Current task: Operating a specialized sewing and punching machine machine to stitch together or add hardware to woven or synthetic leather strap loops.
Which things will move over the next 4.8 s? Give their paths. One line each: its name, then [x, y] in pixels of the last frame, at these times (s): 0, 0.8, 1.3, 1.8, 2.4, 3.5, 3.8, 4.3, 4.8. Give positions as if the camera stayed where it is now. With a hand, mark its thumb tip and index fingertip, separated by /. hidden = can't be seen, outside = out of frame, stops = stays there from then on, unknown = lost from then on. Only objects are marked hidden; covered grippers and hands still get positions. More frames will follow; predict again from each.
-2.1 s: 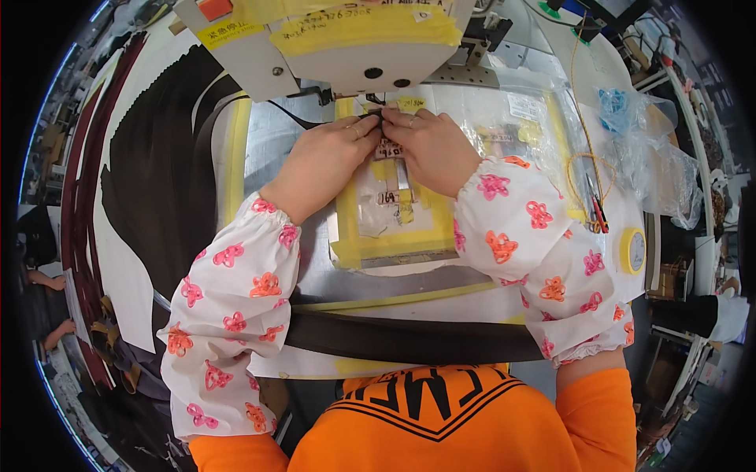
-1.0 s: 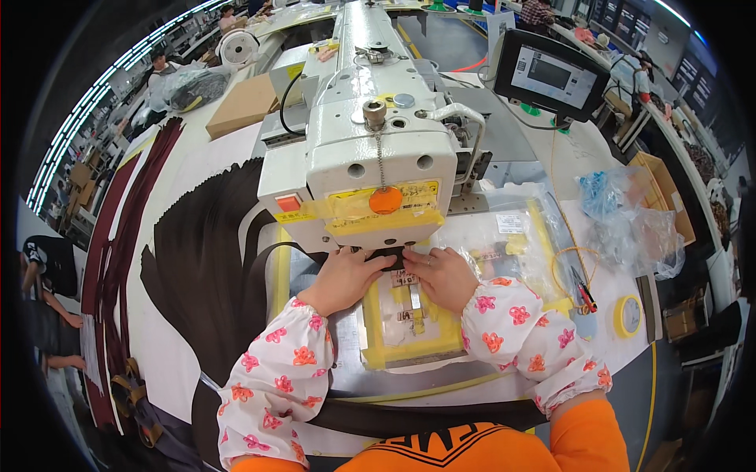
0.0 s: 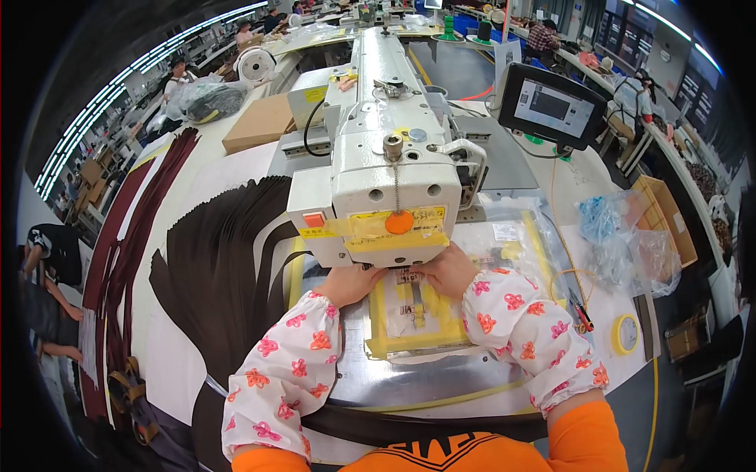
dark brown woven strap: [299, 254] [303, 246] [304, 245] [300, 245] [323, 258] [277, 259] stops
dark brown woven strap: hidden hidden hidden hidden hidden [418, 372] [417, 352] [411, 353] [362, 302]
left hand: [382, 272]/[387, 262] [393, 292]/[397, 282] [390, 285]/[396, 275] [382, 274]/[390, 265] [318, 250]/[310, 244] [382, 379]/[370, 376] [386, 373]/[380, 367] [389, 345]/[373, 351] [425, 357]/[424, 351]
right hand: [423, 274]/[412, 268] [430, 289]/[415, 274] [425, 280]/[415, 272] [425, 271]/[412, 262] [433, 278]/[423, 272] [427, 346]/[421, 321] [457, 343]/[462, 324] [447, 364]/[446, 329] [464, 254]/[462, 258]

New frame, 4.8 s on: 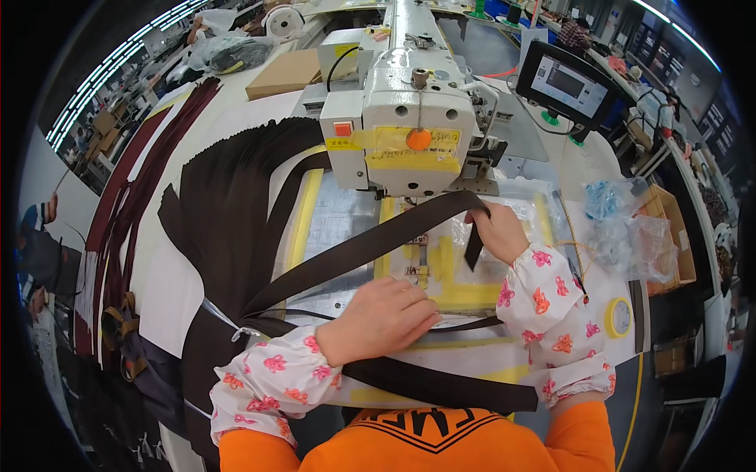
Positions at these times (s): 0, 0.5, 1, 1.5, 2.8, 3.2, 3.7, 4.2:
dark brown woven strap: [366, 245] [347, 247] [346, 235] [355, 234] [339, 240] [323, 242] [314, 188] [312, 193]
left hand: [423, 303]/[423, 296] [413, 233]/[420, 251] [413, 220]/[412, 211] [409, 227]/[418, 217] [424, 247]/[425, 222] [431, 254]/[435, 236] [395, 236]/[403, 229] [396, 238]/[411, 228]
right hand: [472, 211]/[470, 215] [450, 214]/[450, 211] [427, 218]/[433, 207] [424, 216]/[429, 200] [438, 239]/[429, 230] [415, 243]/[417, 225] [433, 245]/[422, 233] [436, 244]/[423, 230]

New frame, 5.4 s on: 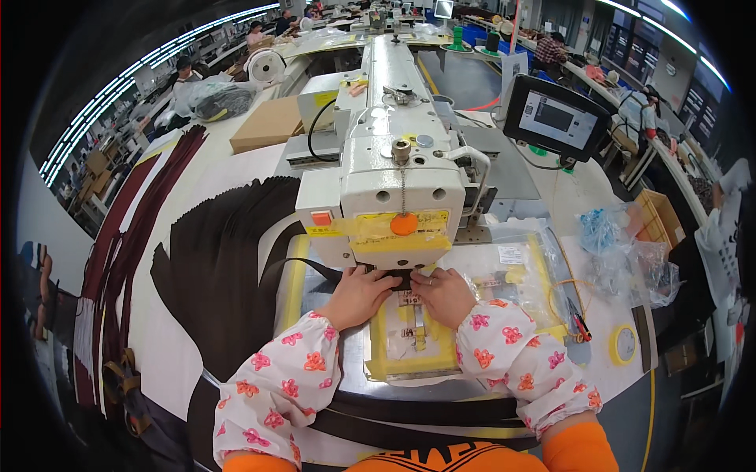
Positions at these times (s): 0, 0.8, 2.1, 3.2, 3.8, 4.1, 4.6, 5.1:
dark brown woven strap: [295, 260] [299, 257] [297, 254] [303, 256] [302, 255] [315, 242] [314, 244] [298, 235]
left hand: [390, 294]/[398, 283] [393, 282]/[399, 265] [388, 295]/[393, 287] [384, 301]/[398, 285] [387, 300]/[396, 285] [404, 296]/[412, 281] [404, 281]/[403, 259] [303, 229]/[299, 226]
right hand: [426, 298]/[417, 289] [436, 284]/[417, 276] [427, 288]/[415, 280] [435, 395]/[436, 389] [497, 392]/[503, 385] unknown

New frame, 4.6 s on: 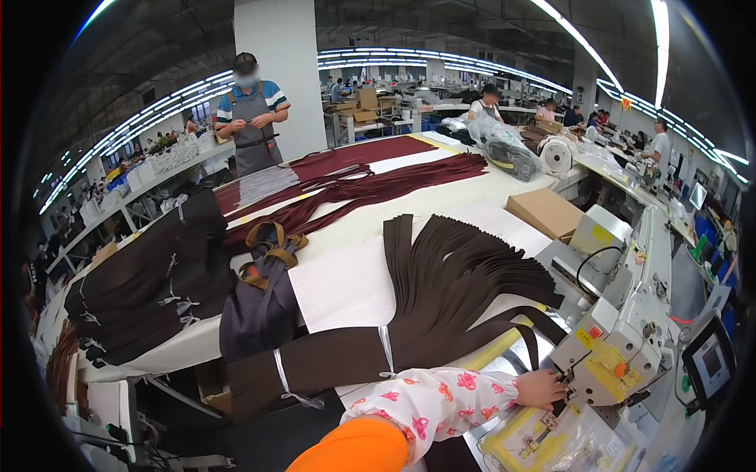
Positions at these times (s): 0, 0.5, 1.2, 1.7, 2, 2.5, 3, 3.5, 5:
dark brown woven strap: [522, 330] [515, 314] [511, 351] [487, 378] [518, 301] hidden hidden hidden hidden
dark brown woven strap: outside outside outside outside [460, 462] [507, 439] [505, 393] [518, 379] [538, 385]
left hand: [547, 405]/[560, 392] [523, 314]/[522, 309] [510, 339]/[516, 324] [478, 385]/[485, 385] [491, 341]/[508, 321] [497, 441]/[494, 433] [520, 468]/[526, 462] [549, 396]/[544, 403] [538, 424]/[550, 413]
right hand: outside outside [548, 471]/[550, 471] outside outside [522, 459]/[541, 448] [584, 433]/[586, 429] [570, 411]/[575, 411] [563, 417]/[572, 410]

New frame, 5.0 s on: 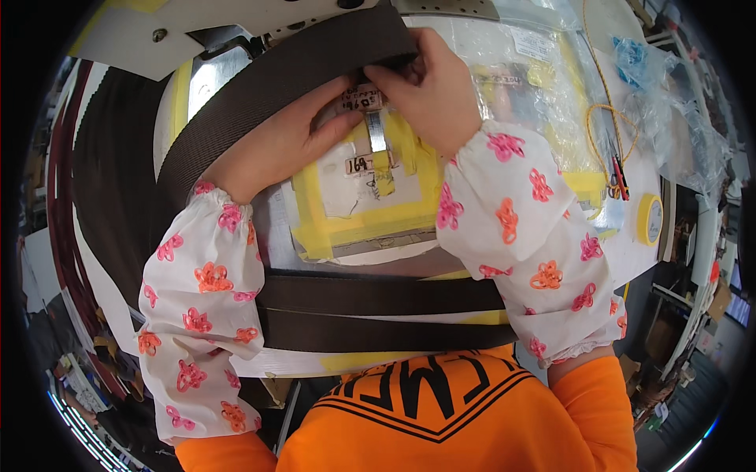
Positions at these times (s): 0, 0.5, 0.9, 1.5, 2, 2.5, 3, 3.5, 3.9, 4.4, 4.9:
dark brown woven strap: [254, 94] [227, 88] [187, 99] [179, 115] [177, 110] [182, 110] [189, 103] [189, 106] [187, 105] stops
left hand: [351, 117]/[351, 84] [339, 111]/[323, 104] [288, 115]/[311, 78] [319, 102]/[338, 78] [319, 106]/[330, 80] [316, 104]/[331, 78] [319, 96]/[336, 73] [324, 78]/[331, 59] [291, 70]/[299, 59] [304, 100]/[316, 79] [316, 107]/[327, 92]
right hand: [375, 69]/[381, 45] [365, 104]/[357, 78] [359, 103]/[349, 68] [397, 106]/[373, 83] [380, 109]/[361, 83] [384, 106]/[365, 88] [388, 94]/[369, 82] [384, 76]/[369, 64] [346, 73]/[334, 61] [338, 90]/[332, 82] [381, 93]/[362, 77]

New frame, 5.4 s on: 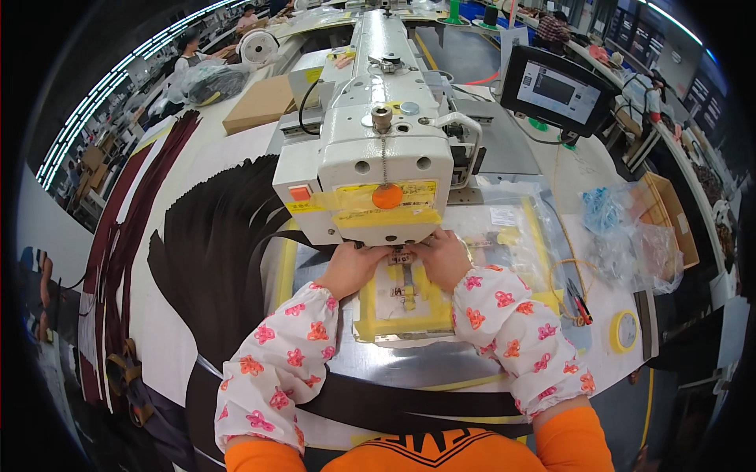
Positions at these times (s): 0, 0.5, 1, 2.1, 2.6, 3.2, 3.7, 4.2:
dark brown woven strap: [283, 234] [346, 253] [272, 230] hidden hidden hidden hidden hidden
dark brown woven strap: [419, 401] [419, 401] hidden [415, 372] [417, 377] [414, 376] [416, 376] hidden
left hand: [379, 258]/[389, 250] [322, 257]/[311, 249] [264, 196]/[261, 189] [389, 362]/[380, 360] [390, 360]/[382, 360] stops
right hand: [424, 258]/[409, 247] [423, 257]/[410, 250] [403, 259]/[396, 249] [503, 231]/[503, 212] [572, 93]/[580, 68] stops

